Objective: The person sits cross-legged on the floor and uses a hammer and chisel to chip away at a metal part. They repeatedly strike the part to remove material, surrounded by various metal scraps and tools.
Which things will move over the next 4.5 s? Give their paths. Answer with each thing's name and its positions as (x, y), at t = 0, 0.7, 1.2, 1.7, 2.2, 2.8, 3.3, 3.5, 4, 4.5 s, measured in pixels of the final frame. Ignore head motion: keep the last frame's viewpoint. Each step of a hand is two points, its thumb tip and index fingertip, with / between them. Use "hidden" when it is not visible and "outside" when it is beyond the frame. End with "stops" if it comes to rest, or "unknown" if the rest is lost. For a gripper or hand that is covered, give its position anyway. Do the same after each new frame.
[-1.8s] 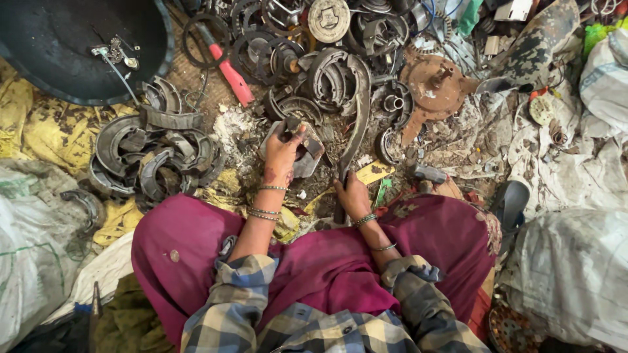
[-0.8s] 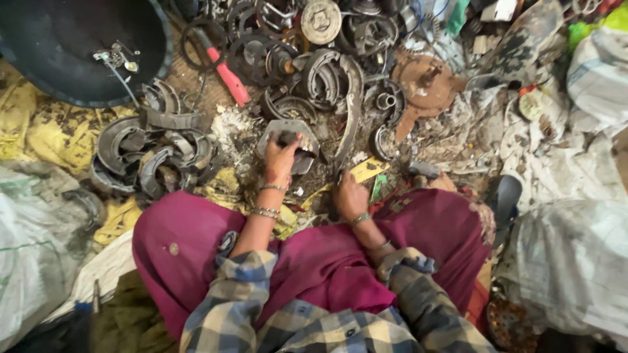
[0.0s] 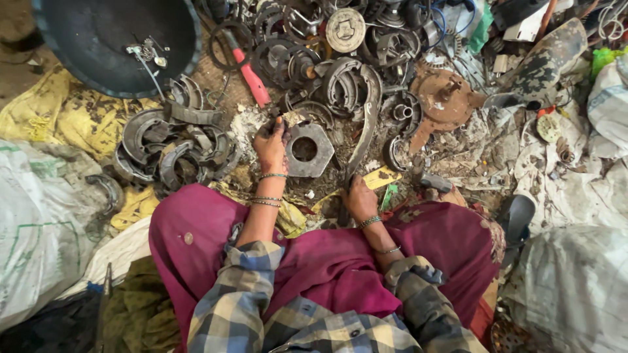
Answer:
curved metal blade with dark handle: (366, 137) (372, 127) (372, 127) (370, 157) (372, 141) (354, 137) (357, 143) (321, 141) (330, 135) (322, 141)
small worn brake shoe: (285, 123) (292, 114) (300, 121) (299, 127) (295, 123) stops
left hand: (280, 118)/(282, 124) (289, 115)/(290, 122) (293, 115)/(294, 123) (294, 122)/(293, 124) stops
right hand: (340, 190)/(355, 183) (365, 314)/(365, 292) (356, 181)/(368, 184) (352, 179)/(346, 183) (348, 183)/(358, 166) (337, 184)/(349, 169) (338, 179)/(348, 173) (333, 181)/(339, 173) (336, 181)/(342, 169) (329, 180)/(336, 167)

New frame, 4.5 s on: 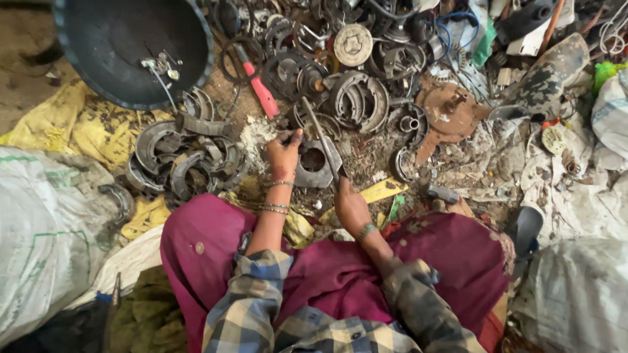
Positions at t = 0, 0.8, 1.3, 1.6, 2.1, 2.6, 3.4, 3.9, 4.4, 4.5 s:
curved metal blade with dark handle: (327, 150) (381, 169) (373, 167) (352, 138) (354, 141) (364, 149) (343, 141) (347, 139) (336, 139) (358, 143)
right hand: (334, 189)/(340, 176) (344, 183)/(347, 184) (345, 184)/(349, 190) (347, 191)/(358, 178) (348, 186)/(358, 177) (350, 187)/(358, 182) (343, 188)/(352, 184) (346, 186)/(356, 179) (340, 186)/(350, 179) (349, 184)/(359, 178)

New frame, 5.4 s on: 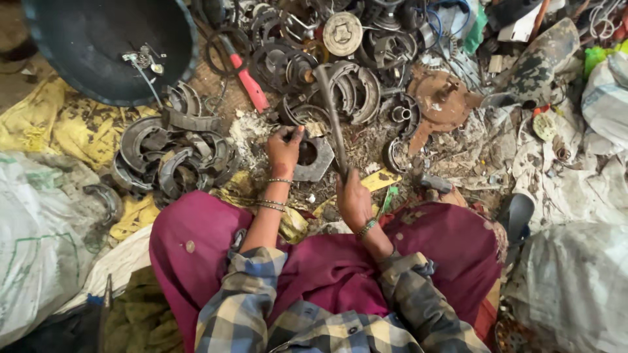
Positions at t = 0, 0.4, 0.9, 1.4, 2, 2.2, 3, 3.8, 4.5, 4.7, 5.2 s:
curved metal blade with dark handle: (337, 132) (335, 136) (337, 134) (340, 132) (380, 134) (341, 136) (409, 138) (340, 131) (397, 124) (333, 135) (334, 139)
right hand: (340, 181)/(349, 175) (337, 180)/(347, 175) (338, 180)/(348, 174) (339, 177)/(350, 170) (355, 174)/(363, 170) (343, 177)/(350, 171) (364, 172)/(371, 169) (339, 174)/(349, 168) (357, 166)/(365, 164) (340, 178)/(345, 171) (339, 180)/(346, 176)

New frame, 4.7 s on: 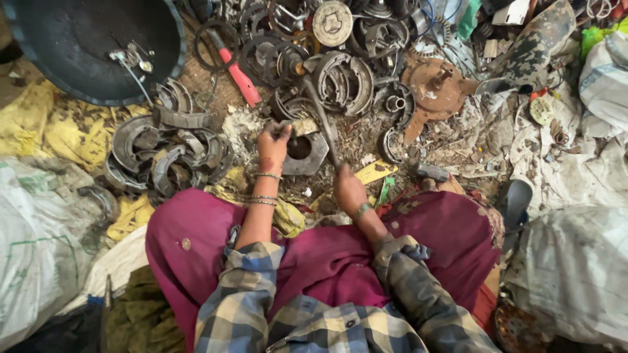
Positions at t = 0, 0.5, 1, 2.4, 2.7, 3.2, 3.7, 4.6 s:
curved metal blade with dark handle: (327, 130) (328, 134) (330, 146) (334, 129) (329, 141) (325, 132) (327, 142) (329, 143)
small worn brake shoe: (295, 127) (293, 129) (302, 152) (297, 147) (298, 147) (297, 147) (303, 149) (294, 121)
left hand: (291, 127)/(289, 130) (289, 128)/(289, 129) (311, 156)/(306, 150) (304, 164)/(305, 162) (310, 168)/(307, 161) (310, 164)/(307, 158) (306, 157)/(302, 145) (287, 131)/(284, 116)
right hand: (335, 173)/(340, 166) (335, 175)/(341, 171) (326, 183)/(335, 180) (335, 174)/(342, 168) (333, 175)/(341, 169) (330, 176)/(339, 173) (328, 182)/(338, 175) (329, 185)/(337, 181)

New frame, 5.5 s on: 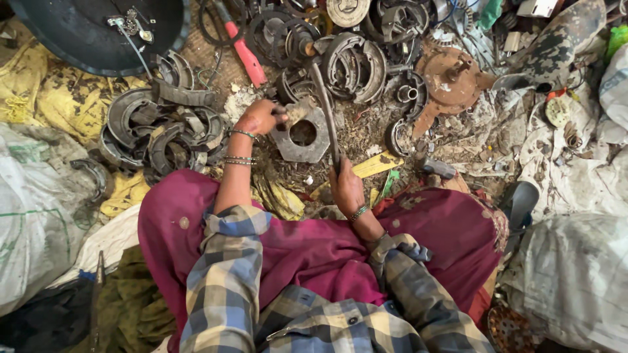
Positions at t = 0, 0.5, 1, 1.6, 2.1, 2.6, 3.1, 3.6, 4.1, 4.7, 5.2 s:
curved metal blade with dark handle: (330, 123) (317, 130) (393, 143) (352, 130) (349, 131) (334, 121) (336, 122) (321, 114) (323, 124) (321, 125) (334, 129)
left hand: (285, 119)/(282, 114) (284, 117)/(281, 109) (290, 127)/(280, 122) (291, 129)/(279, 124) (289, 128)/(279, 124) (291, 129)/(280, 124) (291, 125)/(284, 123) stops
right hand: (330, 169)/(338, 159) (328, 174)/(334, 168) (346, 165)/(350, 161) (335, 164)/(344, 161) (335, 165)/(346, 161) (333, 163)/(341, 158) (336, 162)/(343, 157) (332, 162)/(339, 165) (332, 166)/(340, 163) (336, 168)/(342, 163) (340, 169)/(348, 162)

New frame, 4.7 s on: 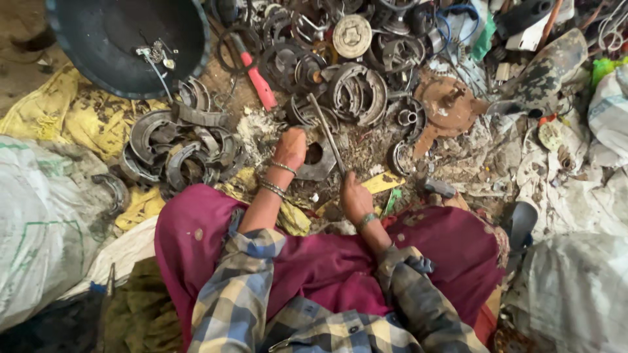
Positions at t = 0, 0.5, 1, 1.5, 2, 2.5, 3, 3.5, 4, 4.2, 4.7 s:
curved metal blade with dark handle: (331, 140) (342, 144) (333, 136) (337, 142) (338, 144) (338, 146) (329, 143) (337, 147) (329, 165) (313, 141) (330, 140)
small worn brake shoe: (309, 135) (311, 133) (313, 135) (312, 133) (307, 128) (289, 129) stops
left hand: (302, 138)/(301, 140) (301, 143)/(298, 141) (301, 136)/(302, 139) (299, 138)/(300, 139) (308, 142)/(297, 124) (282, 113)/(279, 129) (279, 116)/(277, 136) stops
right hand: (345, 181)/(350, 176) (348, 182)/(356, 176) (343, 179)/(350, 173) (347, 186)/(352, 182) (344, 187)/(351, 182) (342, 188)/(349, 184) (325, 189)/(334, 181) (325, 186)/(333, 179) (321, 190)/(330, 187) (321, 192)/(328, 187) (327, 192)/(335, 184)

